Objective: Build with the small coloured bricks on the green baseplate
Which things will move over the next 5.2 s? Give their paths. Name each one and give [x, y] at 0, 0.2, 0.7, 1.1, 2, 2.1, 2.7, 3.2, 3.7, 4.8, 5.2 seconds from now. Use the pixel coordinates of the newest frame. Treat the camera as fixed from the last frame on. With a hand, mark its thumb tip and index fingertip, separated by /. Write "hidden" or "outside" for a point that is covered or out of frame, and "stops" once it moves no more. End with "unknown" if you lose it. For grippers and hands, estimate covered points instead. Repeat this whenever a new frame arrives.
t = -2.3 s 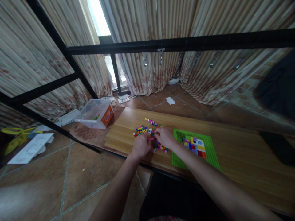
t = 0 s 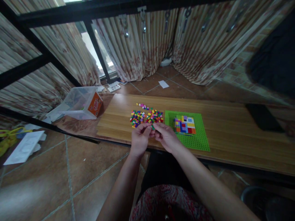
small green brick: hidden hidden hidden hidden hidden hidden [155, 123] [170, 144] [190, 130] [185, 116] [187, 117]
left hand: [153, 126]/[152, 125] [152, 129]/[152, 129] [141, 118]/[143, 119] [142, 119]/[146, 118] [138, 133]/[134, 120] [142, 135]/[136, 120] [149, 128]/[144, 123] [170, 141]/[166, 137] [182, 135]/[177, 133] [176, 138]/[175, 134] [174, 139]/[175, 136]
right hand: [154, 124]/[153, 128] [151, 128]/[153, 132] [151, 117]/[150, 118] [148, 117]/[145, 116] [161, 117]/[159, 115] [161, 117]/[159, 115] [157, 125]/[157, 125] [170, 147]/[168, 142] [191, 132]/[190, 131] [187, 119]/[184, 118] [187, 120]/[185, 119]

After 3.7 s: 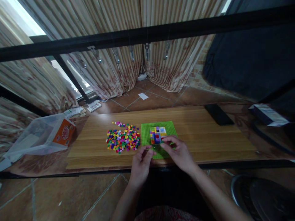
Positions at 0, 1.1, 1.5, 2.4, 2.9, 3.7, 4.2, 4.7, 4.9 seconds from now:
small green brick: [161, 142] [159, 128] [160, 128] hidden hidden hidden hidden hidden hidden
small yellow brick: hidden hidden hidden hidden hidden [126, 132] [167, 127] [161, 126] [161, 126]
left hand: [153, 150]/[152, 148] [152, 152]/[152, 148] [151, 154]/[152, 150] [101, 144]/[103, 140] stops
right hand: [162, 144]/[162, 143] [160, 131]/[158, 130] [160, 131]/[159, 130] [134, 135]/[131, 136] [128, 132]/[124, 133] [126, 134]/[123, 132] [167, 129]/[167, 127] [162, 129]/[161, 127] [161, 129]/[160, 127]

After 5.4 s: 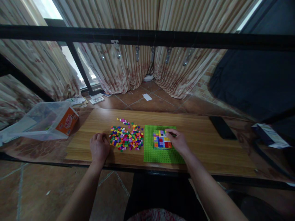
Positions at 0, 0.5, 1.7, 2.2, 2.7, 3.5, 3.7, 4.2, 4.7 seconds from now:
left hand: [104, 138]/[106, 136] [104, 138]/[106, 136] [104, 139]/[107, 137] [105, 139]/[108, 137] [105, 139]/[108, 137] [132, 166]/[131, 177] [127, 166]/[129, 175] [113, 159]/[116, 157] [112, 156]/[114, 161]
right hand: [166, 133]/[164, 132] [166, 137]/[169, 129] [133, 150]/[131, 149] [129, 148]/[128, 149] [127, 147]/[129, 148] [134, 172]/[132, 175] [133, 167]/[133, 170] [124, 149]/[126, 148] [124, 150]/[126, 148]

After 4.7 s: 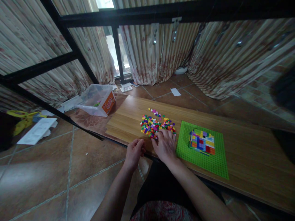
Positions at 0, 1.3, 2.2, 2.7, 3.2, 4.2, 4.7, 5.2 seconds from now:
right hand: [153, 138]/[155, 137] [159, 135]/[159, 137] [161, 136]/[162, 136] [161, 131]/[160, 133] [162, 127]/[162, 130] [157, 124]/[153, 123] [146, 134]/[143, 133] [148, 137]/[147, 136]

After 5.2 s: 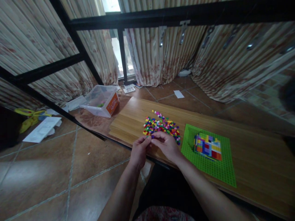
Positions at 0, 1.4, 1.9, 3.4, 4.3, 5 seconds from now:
small purple brick: [153, 136] [164, 135] hidden hidden hidden hidden
small yellow brick: hidden hidden hidden [160, 140] [167, 135] hidden
small yellow brick: hidden hidden hidden [168, 141] [174, 139] hidden
left hand: [152, 137]/[152, 141] [165, 134]/[164, 138] [144, 135]/[146, 130] [163, 139]/[163, 141] [169, 133]/[166, 138] [167, 133]/[162, 138]
right hand: [152, 140]/[151, 138] [165, 133]/[164, 135] [169, 134]/[165, 133] [170, 139]/[167, 141] [172, 134]/[171, 135] [165, 131]/[164, 135]

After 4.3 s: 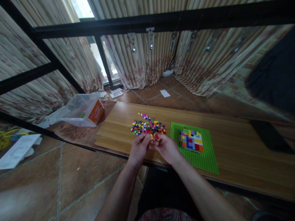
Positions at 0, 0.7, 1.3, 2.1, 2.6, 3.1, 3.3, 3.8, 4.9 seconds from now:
pile of small coloured bricks: [148, 126] [148, 126] [148, 126] [148, 126] [146, 129] [147, 131] [149, 132] [147, 134] [149, 129]
left hand: [153, 135]/[152, 140] [152, 135]/[149, 140] [147, 129]/[148, 129] [129, 123]/[129, 118] [139, 113]/[140, 108] [136, 118]/[138, 112] [136, 118]/[136, 112] [129, 121]/[131, 116] [145, 134]/[144, 130]
right hand: [157, 136]/[156, 136] [150, 134]/[149, 138] [153, 125]/[150, 128] [150, 117]/[146, 118] [146, 116]/[139, 112] [146, 122]/[140, 120] [145, 123]/[139, 119] [143, 126]/[140, 124] [151, 128]/[148, 127]

